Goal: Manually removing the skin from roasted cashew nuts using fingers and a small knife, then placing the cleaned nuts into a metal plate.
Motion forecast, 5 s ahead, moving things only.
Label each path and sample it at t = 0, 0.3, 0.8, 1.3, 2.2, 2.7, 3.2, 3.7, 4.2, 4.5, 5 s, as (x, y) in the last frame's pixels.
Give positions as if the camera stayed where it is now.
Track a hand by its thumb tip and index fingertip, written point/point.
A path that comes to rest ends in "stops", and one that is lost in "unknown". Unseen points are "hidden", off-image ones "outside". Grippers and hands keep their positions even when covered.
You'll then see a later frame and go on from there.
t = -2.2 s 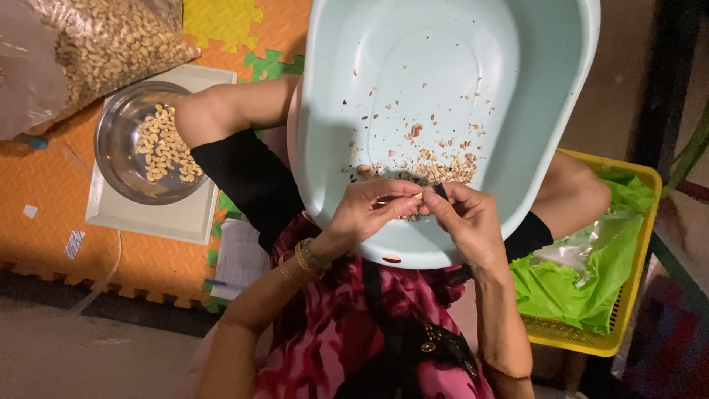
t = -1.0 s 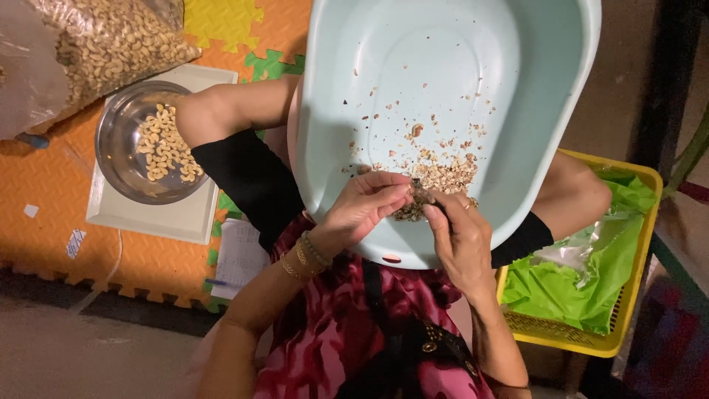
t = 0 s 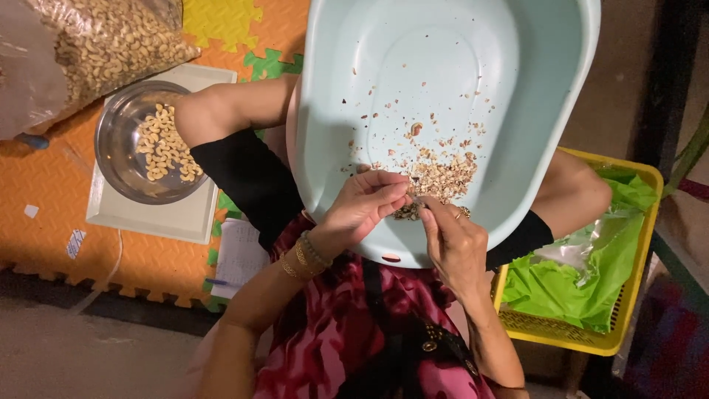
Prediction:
small black-handled knife: (423, 205) (422, 204) (445, 209) (446, 213) (439, 212) (438, 212) (425, 205) stops
pale cashew nut: (408, 190) (408, 189) (418, 192) (420, 198) (410, 194) (415, 199) (409, 191) stops
left hand: (398, 187)/(403, 180) (398, 189)/(401, 182) (411, 197)/(411, 186) (412, 199)/(411, 189) (404, 190)/(404, 179) (409, 203)/(407, 189) (402, 191)/(403, 179) stops

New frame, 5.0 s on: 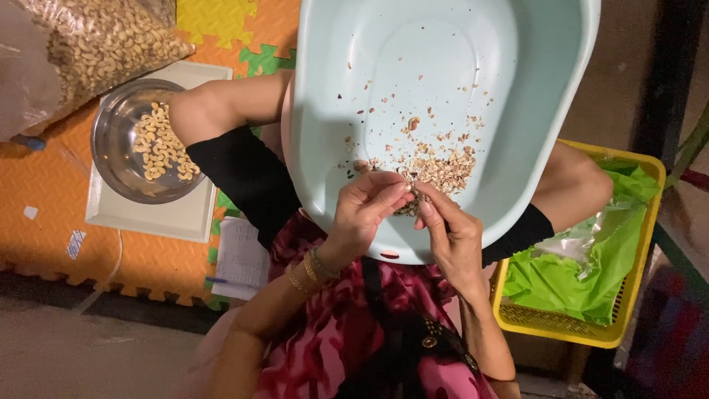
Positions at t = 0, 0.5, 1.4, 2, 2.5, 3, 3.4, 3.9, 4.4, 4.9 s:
small black-handled knife: (424, 201) (423, 206) (462, 209) (446, 214) (439, 208) (414, 201) (433, 180) (420, 173) (441, 158) (444, 166)
cashew nut with brown skin: (360, 165) (360, 165) (360, 165) (360, 165) (360, 165) (360, 165) (371, 165) (386, 164) (403, 163) (407, 159)
left hand: (400, 189)/(401, 179) (399, 188)/(403, 181) (119, 123)/(110, 118) (317, 180)/(326, 163) (347, 185)/(345, 172) (352, 190)/(350, 187) (353, 197)/(350, 202) (328, 244)/(331, 243) (388, 180)/(399, 149) (391, 174)/(397, 150)
right hand: (423, 205)/(413, 180) (421, 208)/(409, 187) (451, 217)/(451, 192) (426, 214)/(435, 195) (421, 205)/(428, 195) (394, 200)/(404, 191) (364, 166)/(364, 157) (402, 186)/(406, 173) (401, 150)/(402, 147) (402, 156)/(396, 146)

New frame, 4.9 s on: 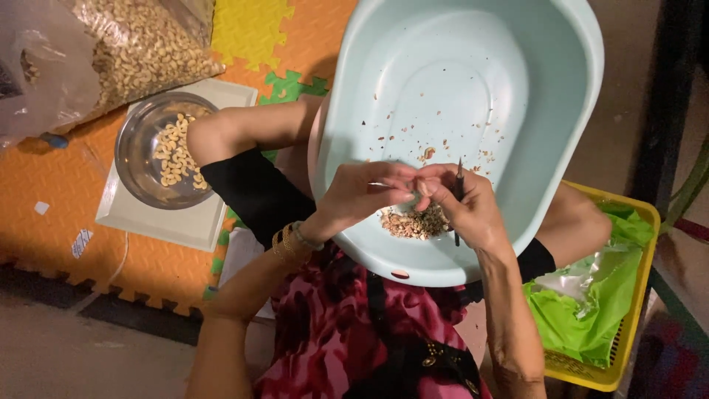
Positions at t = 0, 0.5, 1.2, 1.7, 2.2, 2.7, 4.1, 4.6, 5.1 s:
small black-handled knife: (459, 193) (444, 192) (438, 199) (443, 196) (421, 200) (421, 204) (421, 209) (440, 222) (429, 201)
cashew nut with brown skin: (422, 185) (418, 181) (407, 185) (408, 191) (403, 188) (408, 185) (405, 190) (405, 185) (414, 178)
left hand: (409, 197)/(416, 176) (408, 186)/(412, 175) (389, 188)/(401, 179) (399, 200)/(407, 180) (396, 199)/(402, 173) (401, 199)/(408, 178) (401, 200)/(406, 181) (400, 197)/(404, 174) (409, 192)/(417, 167)
right hand: (420, 181)/(415, 172) (417, 185)/(414, 180) (407, 194)/(411, 177) (413, 189)/(418, 187) (423, 200)/(411, 199) (422, 207)/(407, 205) (419, 210)/(411, 215) (418, 208)/(412, 201) (432, 197)/(432, 188)

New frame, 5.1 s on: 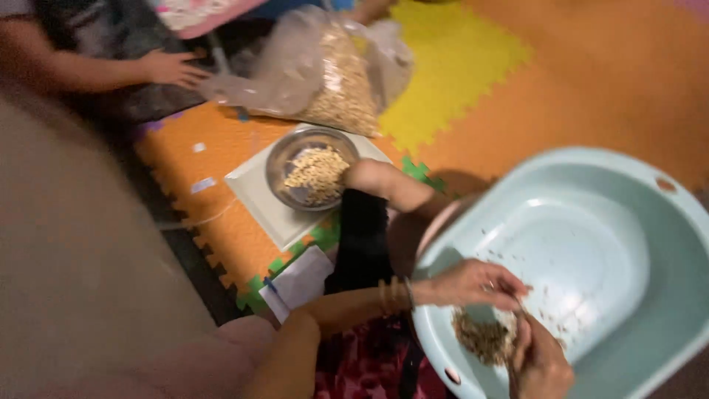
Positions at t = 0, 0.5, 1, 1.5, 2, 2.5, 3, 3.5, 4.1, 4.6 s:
small black-handled knife: (518, 327) (520, 299) (524, 316) (531, 329) (529, 332) (546, 356) (542, 352) stops
left hand: (506, 308)/(523, 292) (505, 299)/(522, 283) (511, 307)/(528, 291) (520, 321)/(540, 303) (513, 318)/(532, 303) (513, 323)/(528, 303) (513, 320)/(526, 299) (511, 318)/(518, 296) (512, 315)/(517, 292) (511, 311)/(517, 290)
right hand: (524, 325)/(527, 317) (523, 303)/(518, 301) (530, 321)/(520, 316) (539, 333)/(519, 332) (528, 334)/(517, 328) (531, 328)/(522, 319) (522, 325)/(516, 319) (525, 317)/(520, 312) (527, 313)/(526, 310) (526, 317)/(515, 315)

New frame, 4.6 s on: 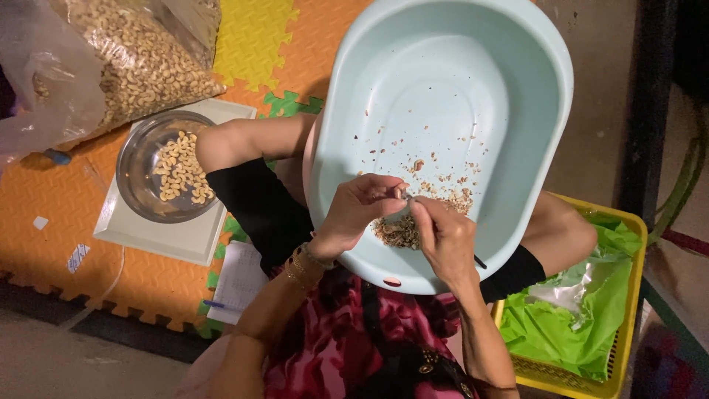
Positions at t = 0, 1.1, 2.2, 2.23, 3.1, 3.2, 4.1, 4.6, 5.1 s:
small black-handled knife: (439, 225) (441, 226) (446, 212) (446, 212) (448, 214) (448, 215) (454, 212) (459, 215) (452, 213)
cashew nut with brown skin: (398, 193) (395, 192) (412, 200) (412, 200) (413, 201) (413, 203) (418, 199) (414, 203) (414, 204)
left hand: (400, 205)/(398, 182) (399, 203)/(394, 183) (404, 213)/(406, 191) (405, 213)/(406, 191) (410, 207)/(416, 197) (409, 209)/(415, 199) (406, 208)/(417, 195) stops
right hand: (414, 203)/(408, 204) (409, 200)/(412, 194) (416, 208)/(420, 199) (415, 209)/(419, 200) (420, 209)/(420, 205) (421, 212)/(420, 208) (418, 209)/(424, 191) (427, 207)/(428, 198) (423, 206)/(421, 205)

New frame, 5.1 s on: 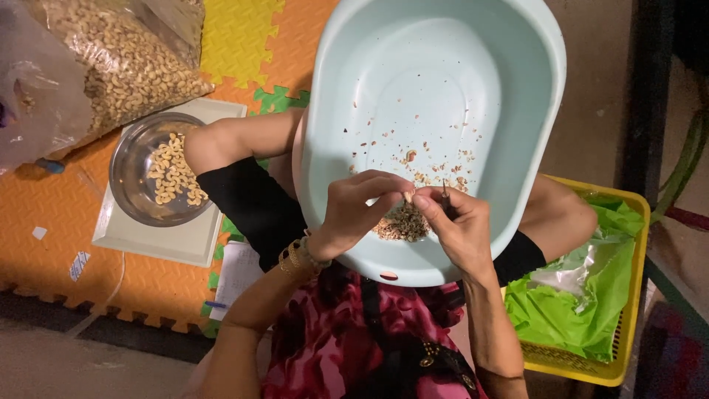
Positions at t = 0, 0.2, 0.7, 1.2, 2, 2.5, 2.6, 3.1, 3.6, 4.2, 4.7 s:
small black-handled knife: (448, 205) (447, 210) (444, 213) (433, 217) (437, 207) (436, 210) (437, 210) (444, 205) stops
right hand: (417, 199)/(416, 198) (414, 203)/(414, 202) (412, 203)/(416, 193) (419, 205)/(409, 194) (413, 197)/(415, 187) (413, 199)/(413, 186) (419, 198)/(412, 187) (413, 195)/(415, 178) (412, 200)/(410, 194) stops

